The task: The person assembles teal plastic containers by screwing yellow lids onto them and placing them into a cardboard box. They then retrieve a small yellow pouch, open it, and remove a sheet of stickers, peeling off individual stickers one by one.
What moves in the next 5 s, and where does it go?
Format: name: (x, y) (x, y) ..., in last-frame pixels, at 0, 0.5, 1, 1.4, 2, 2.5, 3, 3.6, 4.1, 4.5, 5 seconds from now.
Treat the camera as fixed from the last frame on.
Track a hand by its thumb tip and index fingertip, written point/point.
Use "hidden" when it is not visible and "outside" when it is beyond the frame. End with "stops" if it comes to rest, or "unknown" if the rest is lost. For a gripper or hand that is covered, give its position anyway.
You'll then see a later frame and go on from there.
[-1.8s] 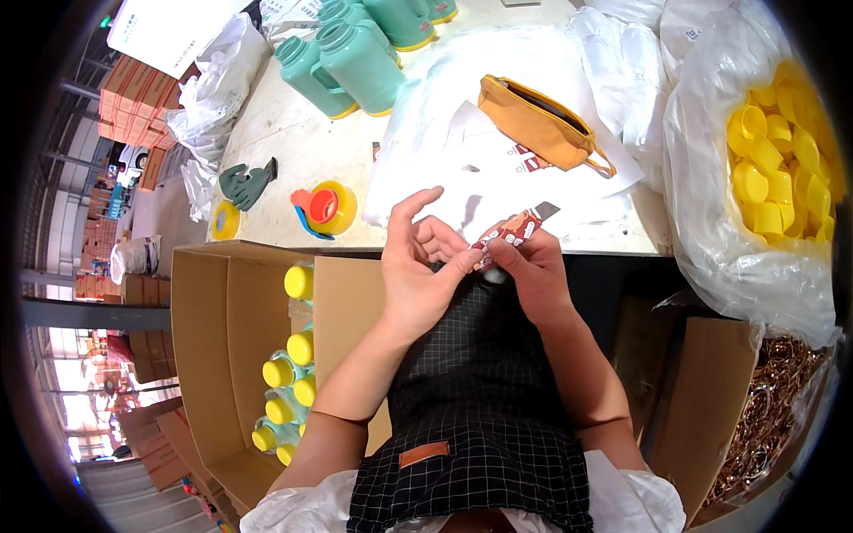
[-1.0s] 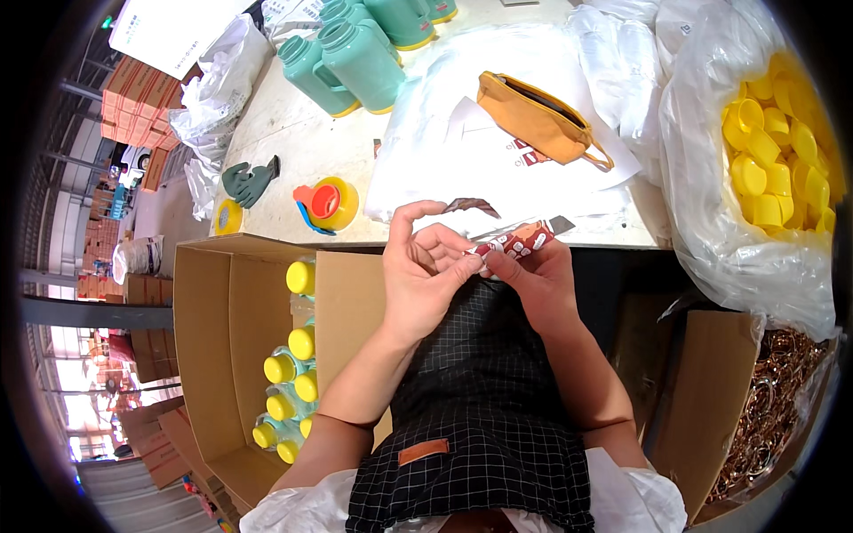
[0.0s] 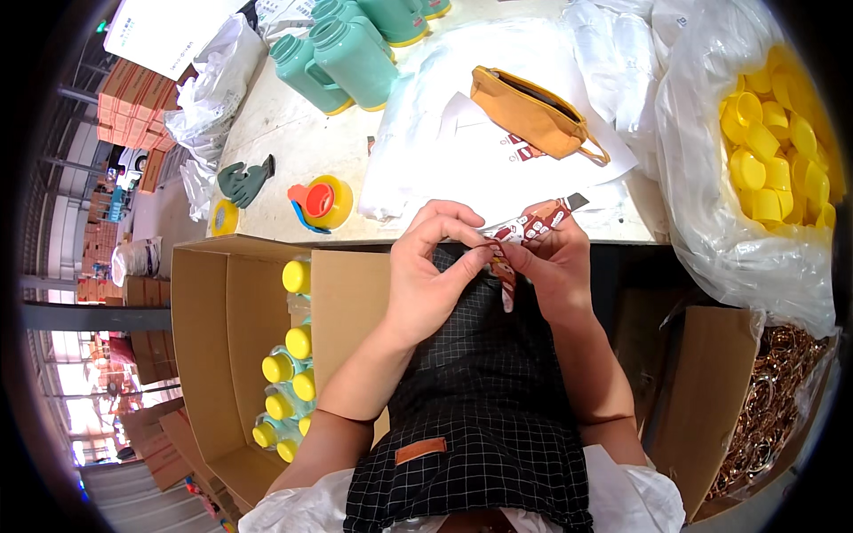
utility blade with sticker-wrapped handle: (536, 221) (538, 229) (537, 243) (537, 244) (530, 246) (510, 234) (513, 243) (517, 252) (512, 247) (508, 251) (540, 294)
red-brown cartoon sticker strip: (503, 273) (504, 282) (502, 292) (516, 284) (511, 287) (493, 265) (493, 271) (515, 265) (518, 246) (516, 246) (548, 290)
left hand: (486, 255)/(480, 249) (488, 255)/(480, 253) (486, 252)/(475, 251) (489, 243)/(458, 217) (473, 242)/(470, 236) (468, 243)/(458, 253) (471, 251)/(476, 273) (473, 261)/(484, 279) (479, 259)/(472, 280) (473, 256)/(474, 281) (504, 291)/(500, 320)
right hand: (502, 244)/(515, 227) (503, 248)/(517, 234) (501, 260)/(516, 240) (502, 258)/(518, 242) (493, 262)/(502, 252) (491, 272)/(497, 256) (493, 278)/(498, 271) (492, 276)/(492, 260) (489, 270)/(488, 265) (497, 278)/(490, 267) (504, 277)/(504, 267)

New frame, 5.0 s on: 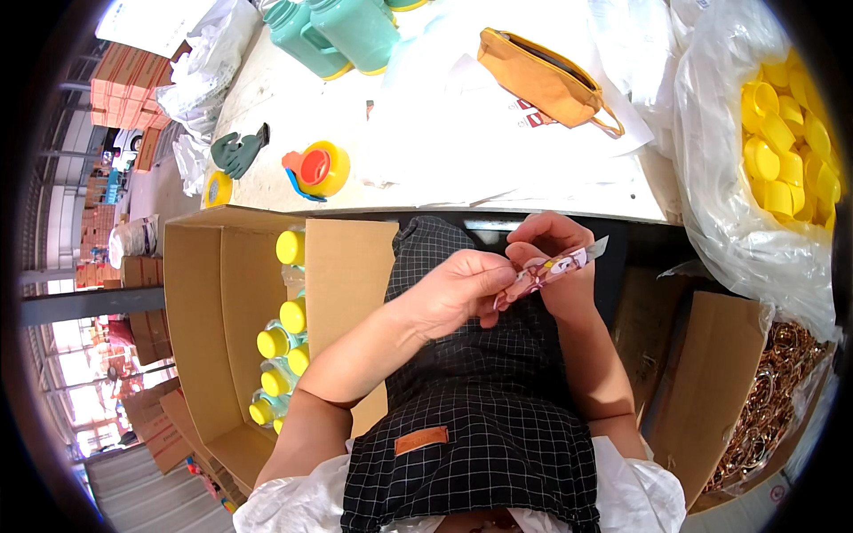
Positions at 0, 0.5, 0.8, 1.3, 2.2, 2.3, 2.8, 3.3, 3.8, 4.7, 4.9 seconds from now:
utility blade with sticker-wrapped handle: (550, 269) (521, 223) (532, 249) (518, 206) (521, 189) (524, 186) (527, 195) (533, 203) (577, 197) (556, 183) (556, 185)
red-brown cartoon sticker strip: (560, 265) (517, 224) (535, 245) hidden hidden hidden hidden hidden hidden hidden hidden
left hand: (512, 265)/(506, 296) (481, 244)/(499, 265) (495, 257)/(500, 290) (482, 225)/(498, 246) (504, 230)/(494, 209) (506, 225)/(498, 201) (504, 228)/(511, 220) (479, 198)/(488, 213) (506, 147)/(503, 138) (515, 139)/(517, 127) (514, 135)/(516, 127)
right hand: (511, 249)/(511, 239) (514, 270)/(512, 234) (522, 274)/(516, 256) (519, 224)/(524, 232) (520, 194)/(523, 212) (522, 192)/(526, 210) (520, 201)/(525, 220) (525, 204)/(517, 209) (578, 190)/(566, 190) (555, 177)/(544, 169) (556, 179)/(544, 172)

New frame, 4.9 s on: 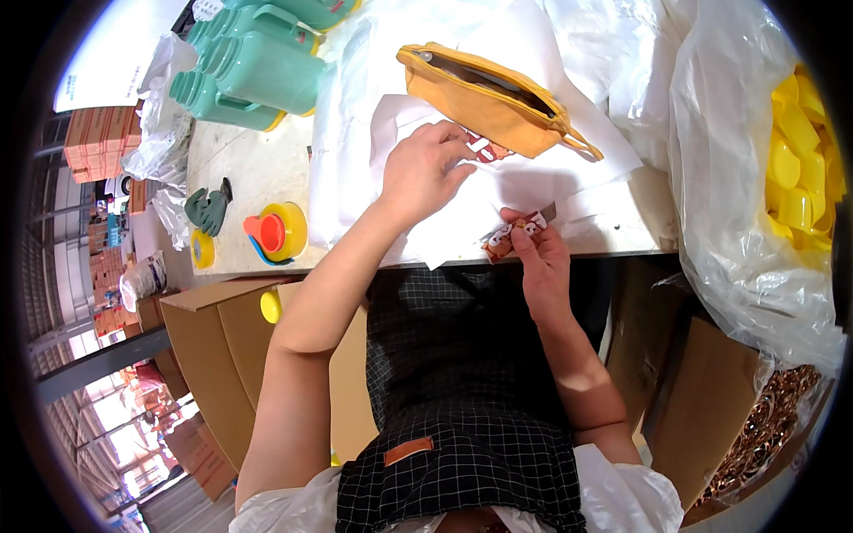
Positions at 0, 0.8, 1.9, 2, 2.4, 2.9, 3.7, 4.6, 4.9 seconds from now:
utility blade with sticker-wrapped handle: (520, 232) (520, 234) (478, 209) (486, 228) (516, 231) (483, 297) (481, 293) (484, 316) (487, 326)
red-brown cartoon sticker strip: (490, 153) (492, 153) (481, 87) (454, 120) (458, 257) (425, 307) (341, 292) (430, 368) (428, 375)
left hand: (467, 170)/(469, 159) (467, 168)/(467, 165) (402, 104)/(405, 94) (380, 164)/(386, 159) (412, 291)/(415, 287) (429, 301)/(436, 277) (335, 272)/(338, 258) (434, 330)/(404, 278) (436, 333)/(405, 282)
right hand: (519, 227)/(506, 214) (518, 228)/(504, 220) (474, 212)/(462, 204) (484, 223)/(464, 213) (510, 226)/(493, 225) (477, 298)/(463, 280) (479, 290)/(467, 269) (476, 310)/(476, 291) (479, 320)/(475, 304)

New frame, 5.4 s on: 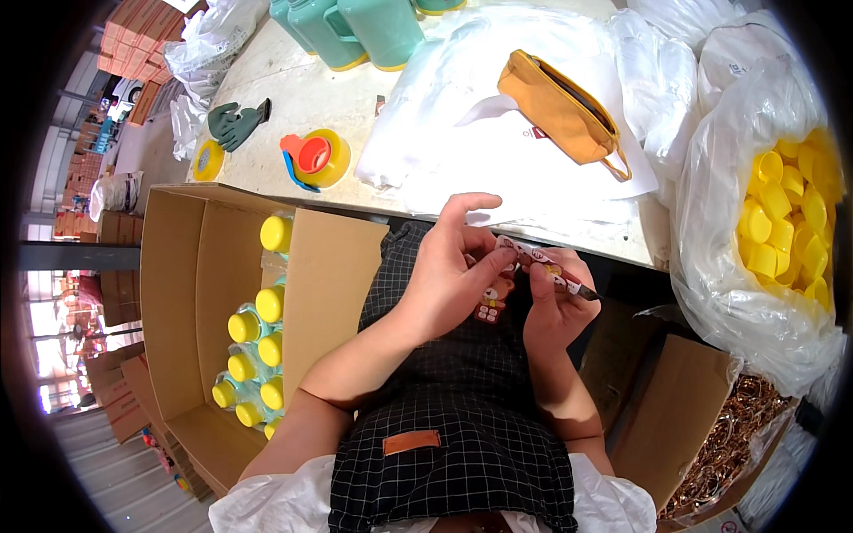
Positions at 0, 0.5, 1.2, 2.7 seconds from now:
left hand: (508, 253)/(495, 206) (508, 261)/(493, 248) (496, 258)/(494, 246) (498, 269)/(498, 258)

